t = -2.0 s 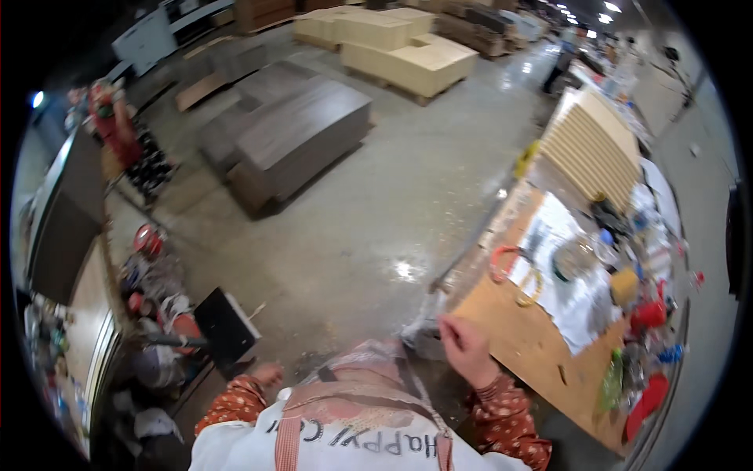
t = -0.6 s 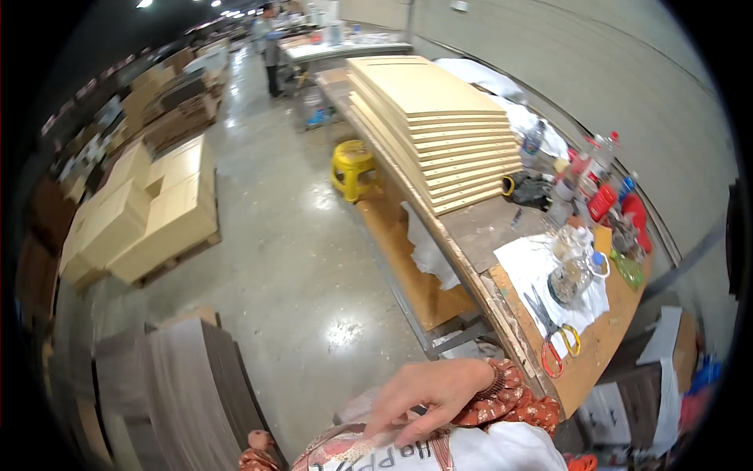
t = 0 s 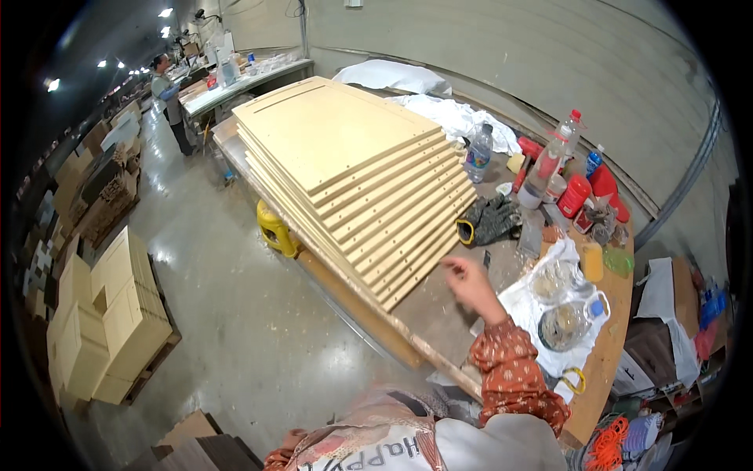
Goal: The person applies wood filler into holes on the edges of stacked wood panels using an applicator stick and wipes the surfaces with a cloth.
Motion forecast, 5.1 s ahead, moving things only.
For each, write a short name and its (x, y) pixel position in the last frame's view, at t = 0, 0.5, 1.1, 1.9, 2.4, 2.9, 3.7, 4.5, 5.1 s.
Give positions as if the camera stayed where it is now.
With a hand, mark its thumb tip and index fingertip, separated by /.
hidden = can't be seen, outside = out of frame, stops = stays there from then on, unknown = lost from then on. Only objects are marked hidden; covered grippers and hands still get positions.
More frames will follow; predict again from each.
left hand: (299, 427)/(300, 425) (176, 298)/(178, 298) (330, 186)/(344, 177) (385, 116)/(392, 111) (398, 85)/(404, 82) (377, 63)/(391, 69) (340, 44)/(362, 37) (332, 105)/(346, 99) (366, 117)/(373, 107)
right hand: (449, 272)/(445, 259) (508, 211)/(506, 209) (361, 182)/(361, 169) (392, 120)/(392, 106) (366, 89)/(366, 80) (353, 82)/(350, 72) (386, 106)/(393, 97) (341, 152)/(333, 142) (369, 151)/(371, 130)

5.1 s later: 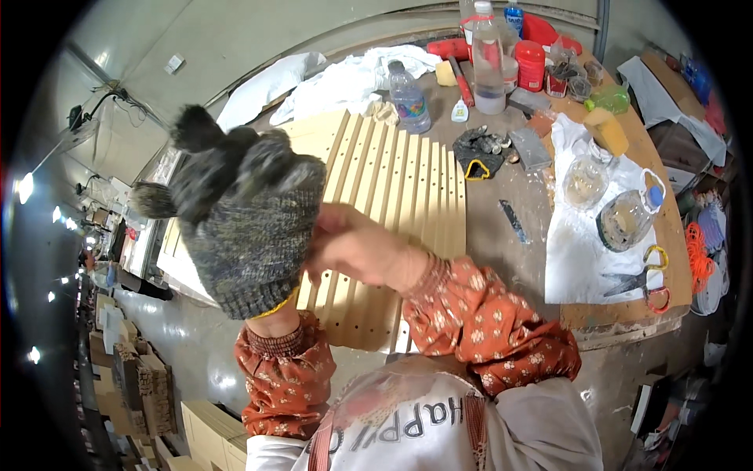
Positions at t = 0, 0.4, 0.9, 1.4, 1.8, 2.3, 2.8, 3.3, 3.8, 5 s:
left hand: (252, 218)/(249, 189) (303, 232)/(291, 200) (309, 220)/(313, 183) (197, 235)/(212, 146) (269, 247)/(263, 191) (450, 247)/(411, 198) (461, 258)/(449, 244) (438, 235)/(441, 221) (461, 250)/(463, 212) (525, 117)/(534, 101)
right hand: (295, 266)/(272, 231) (348, 272)/(352, 246) (379, 308)/(375, 298) (412, 292)/(405, 285) (478, 131)/(473, 127) (491, 209)/(485, 206) (470, 258)/(471, 241) (475, 262)/(469, 251) (467, 230)/(460, 233) (447, 208)/(442, 188)

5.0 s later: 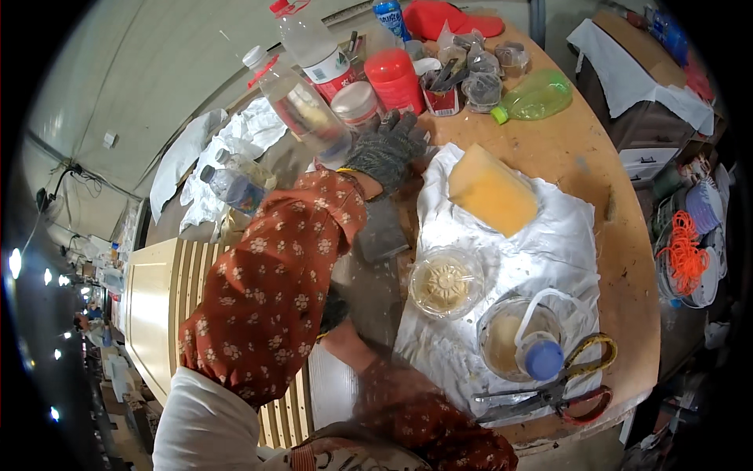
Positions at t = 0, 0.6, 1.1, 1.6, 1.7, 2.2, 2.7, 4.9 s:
small plastic bag of orange powder: hidden (347, 150) (340, 181) (280, 246) (268, 264) (246, 294) (237, 299) (431, 380)
left hand: (403, 161)/(417, 131) (319, 150)/(319, 132) (305, 187)/(314, 166) (243, 238)/(250, 217) (233, 263)/(240, 251) (188, 336)/(212, 277) (223, 362)/(223, 307) (336, 439)/(327, 420)
right hand: (302, 309)/(295, 288) (300, 289)/(295, 271) (303, 293)/(290, 277) (312, 273)/(297, 261) (322, 282)/(311, 263) (312, 332)/(311, 311) (283, 353)/(277, 331) (369, 422)/(367, 399)

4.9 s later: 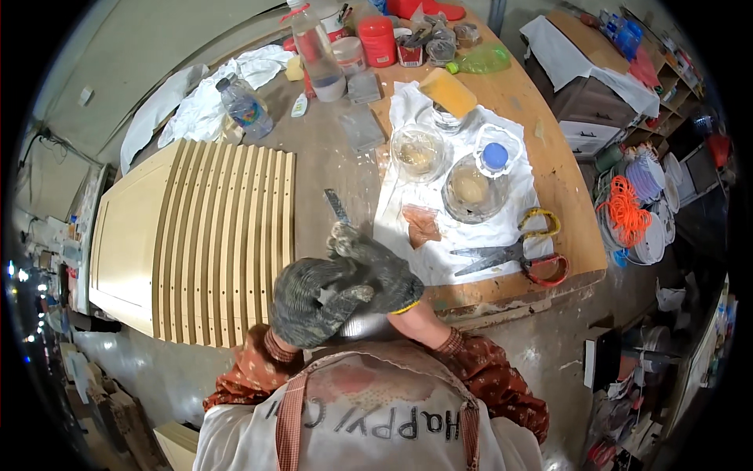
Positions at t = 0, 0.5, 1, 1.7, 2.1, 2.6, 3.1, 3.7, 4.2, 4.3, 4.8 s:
small plastic bag of orange powder: (420, 225) (420, 225) (420, 225) (420, 225) (420, 225) (420, 225) (425, 225) (405, 245) (378, 248) (371, 248) (337, 268)
left hand: (349, 289)/(343, 260) (350, 295)/(347, 277) (362, 332)/(365, 306) (329, 334)/(331, 314) (381, 294)/(392, 272) (353, 199)/(389, 199) (411, 219)/(405, 200) (386, 238)/(392, 229) (352, 276)/(350, 201) (358, 280)/(349, 212) (335, 283)/(334, 261)
right hand: (368, 288)/(364, 265) (341, 271)/(331, 246) (339, 224)/(290, 224) (338, 329)/(285, 329) (368, 297)/(298, 328) (468, 274)/(422, 284) (426, 308)/(421, 287) (406, 261)/(417, 232) (388, 268)/(387, 252) (381, 269)/(379, 249) (342, 294)/(345, 261)

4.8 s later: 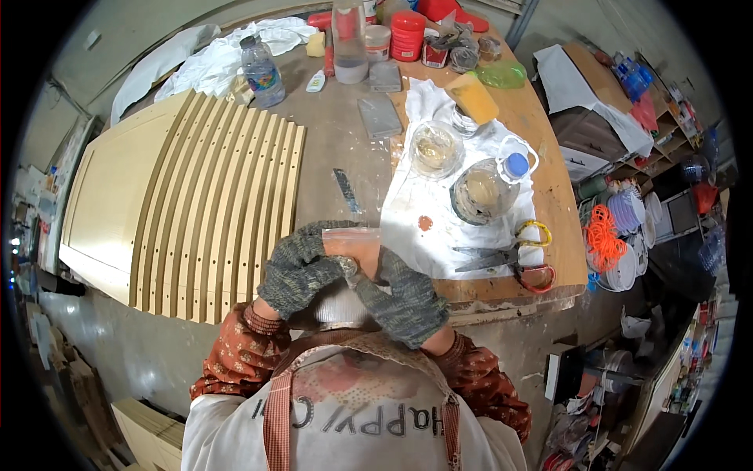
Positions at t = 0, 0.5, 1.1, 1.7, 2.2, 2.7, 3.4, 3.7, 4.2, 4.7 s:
small plastic bag of orange powder: (352, 250) (328, 208) (309, 202) (373, 130) (393, 87) (419, 96) stops
left hand: (344, 265)/(344, 243) (313, 197)/(346, 191) (317, 175)/(355, 162) (361, 135)/(371, 126) (409, 64)/(407, 68) (395, 96)/(397, 90) (379, 238)/(401, 221) (364, 289)/(384, 253) (303, 192)/(379, 203) (276, 220)/(352, 206)
right hand: (353, 277)/(358, 244) (444, 267)/(446, 236) (517, 244)/(441, 226) (439, 267)/(445, 244) (429, 276)/(441, 257) (423, 280)/(435, 258) (460, 282)/(471, 257) (473, 279)/(475, 261) (441, 276)/(443, 245) (488, 230)/(420, 233)

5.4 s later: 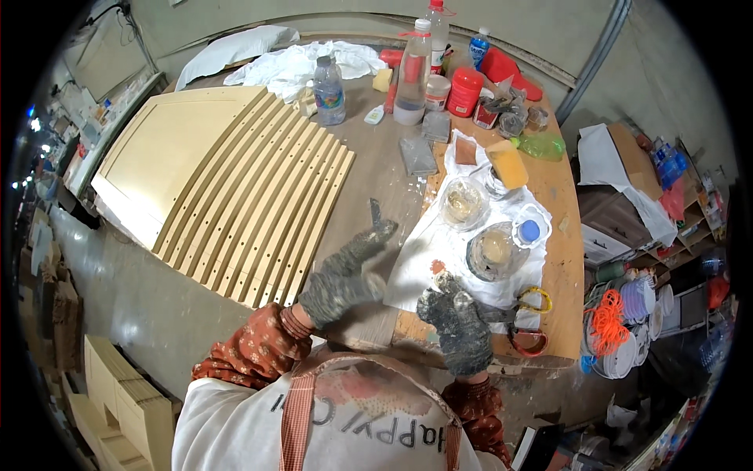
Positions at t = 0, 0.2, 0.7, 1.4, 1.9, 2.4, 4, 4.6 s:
crumpled cream wiping cloth: (306, 101) (306, 101) (306, 101) (302, 79) (299, 64) (120, 198) (124, 290) (127, 267)
left hand: (382, 283)/(394, 233) (412, 297)/(398, 208) (206, 225)/(248, 175) (97, 199)/(125, 159) (102, 210)/(122, 169) (106, 235)/(114, 199) (116, 290)/(107, 287) (137, 278)/(134, 274)
right hand: (464, 295)/(444, 280) (476, 297)/(460, 272) (381, 257)/(384, 210) (314, 98)/(314, 93) (306, 68)/(308, 58) (134, 205)/(121, 187) (124, 231)/(117, 268) (133, 288)/(121, 280)

